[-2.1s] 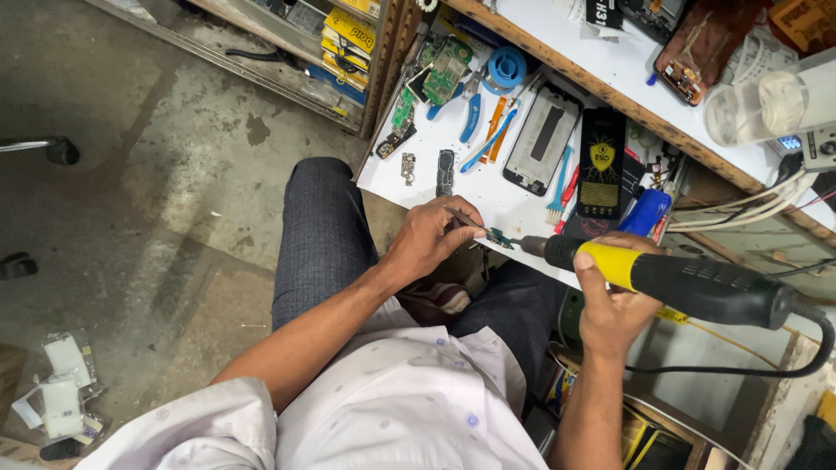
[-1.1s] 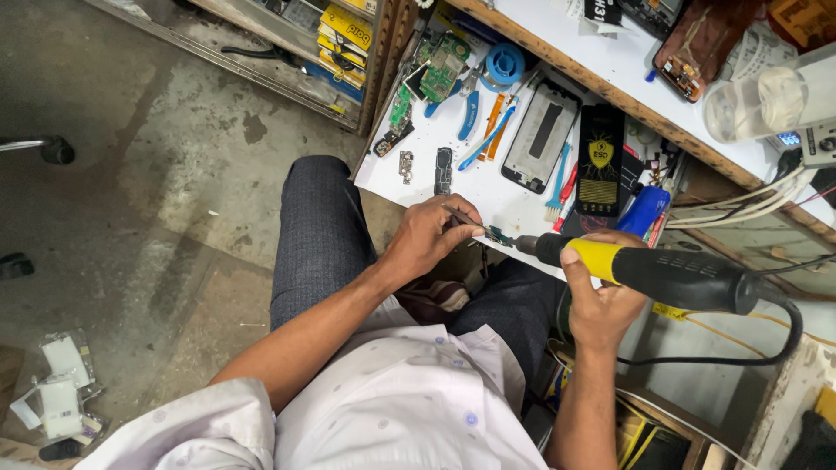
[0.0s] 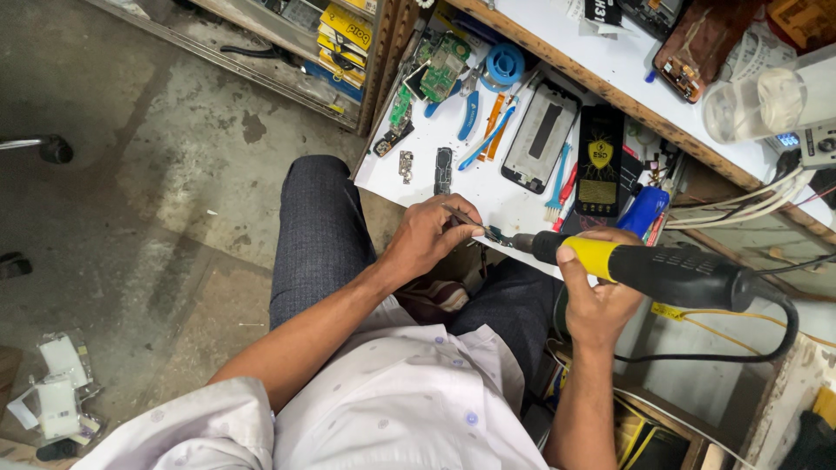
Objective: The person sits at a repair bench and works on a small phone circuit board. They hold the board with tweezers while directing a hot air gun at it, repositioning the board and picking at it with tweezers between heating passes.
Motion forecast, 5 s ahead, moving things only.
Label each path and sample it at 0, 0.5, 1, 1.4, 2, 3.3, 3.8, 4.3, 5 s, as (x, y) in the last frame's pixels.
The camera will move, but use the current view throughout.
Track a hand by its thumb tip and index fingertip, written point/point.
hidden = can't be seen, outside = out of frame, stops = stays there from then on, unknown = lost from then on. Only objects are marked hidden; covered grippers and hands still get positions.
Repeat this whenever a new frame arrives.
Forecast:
yellow and black hot air gun: (627, 264) (628, 264) (637, 269) stops
right hand: (564, 250)/(585, 241) (565, 249)/(585, 240) (575, 252)/(599, 242) (579, 257)/(604, 247) (576, 253)/(601, 245) (571, 252)/(591, 245) (573, 253)/(594, 247) (580, 256)/(603, 247) (578, 255)/(606, 244)

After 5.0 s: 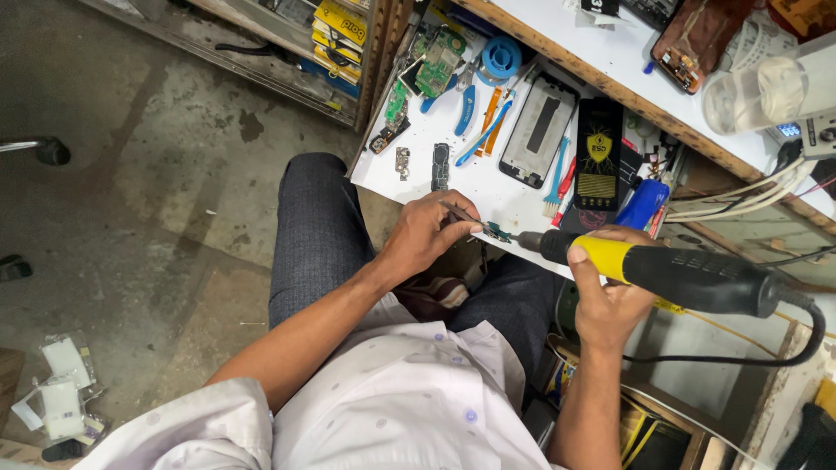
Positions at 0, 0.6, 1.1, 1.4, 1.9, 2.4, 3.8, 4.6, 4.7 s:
yellow and black hot air gun: (640, 265) (639, 262) (699, 320) (689, 346) (659, 339) (647, 330) (637, 325) (620, 318) (620, 318)
metal tweezers: (462, 214) (463, 214) (464, 213) (444, 218) (449, 219) (444, 237) (459, 284) stops
left hand: (478, 229)/(474, 220) (479, 228)/(476, 220) (470, 223)/(467, 212) (452, 227)/(448, 215) (439, 230)/(437, 214) (441, 253)/(449, 237) (464, 283)/(459, 288) stops
right hand: (577, 250)/(605, 238) (576, 245)/(599, 236) (657, 289)/(689, 283) (651, 311)/(681, 305) (614, 302)/(642, 301) (598, 295)/(632, 291) (587, 290)/(615, 285) (568, 290)/(599, 282) (569, 290)/(598, 281)

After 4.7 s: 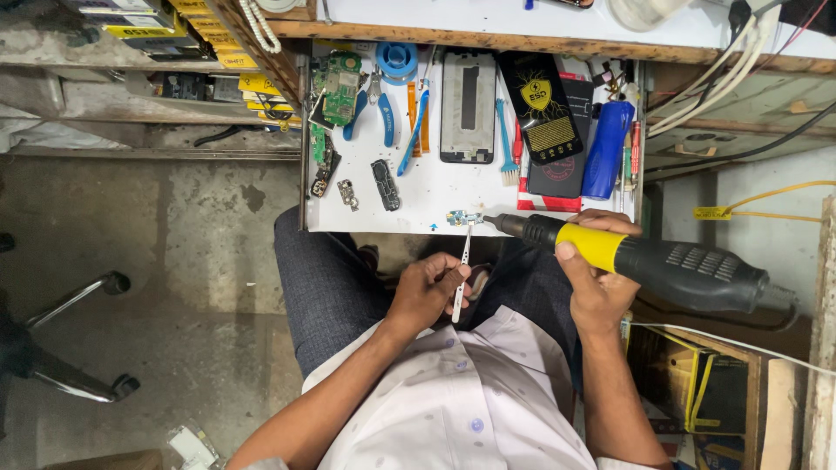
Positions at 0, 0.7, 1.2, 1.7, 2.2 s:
yellow and black hot air gun: (624, 255) (640, 261) (657, 262) (663, 264) (653, 241)
metal tweezers: (462, 274) (447, 240) (444, 197) (446, 189) (457, 255)
small teal phone circuit board: (464, 218) (455, 204) (454, 203) (462, 205) (465, 205)
left hand: (466, 270)/(469, 275) (450, 252)/(445, 247) (464, 222)/(434, 207) (449, 211)/(435, 182) (449, 262)/(458, 255)
right hand: (560, 246)/(588, 225) (575, 243)/(607, 226) (590, 242)/(625, 224) (598, 241)/(629, 229) (582, 229)/(612, 209)

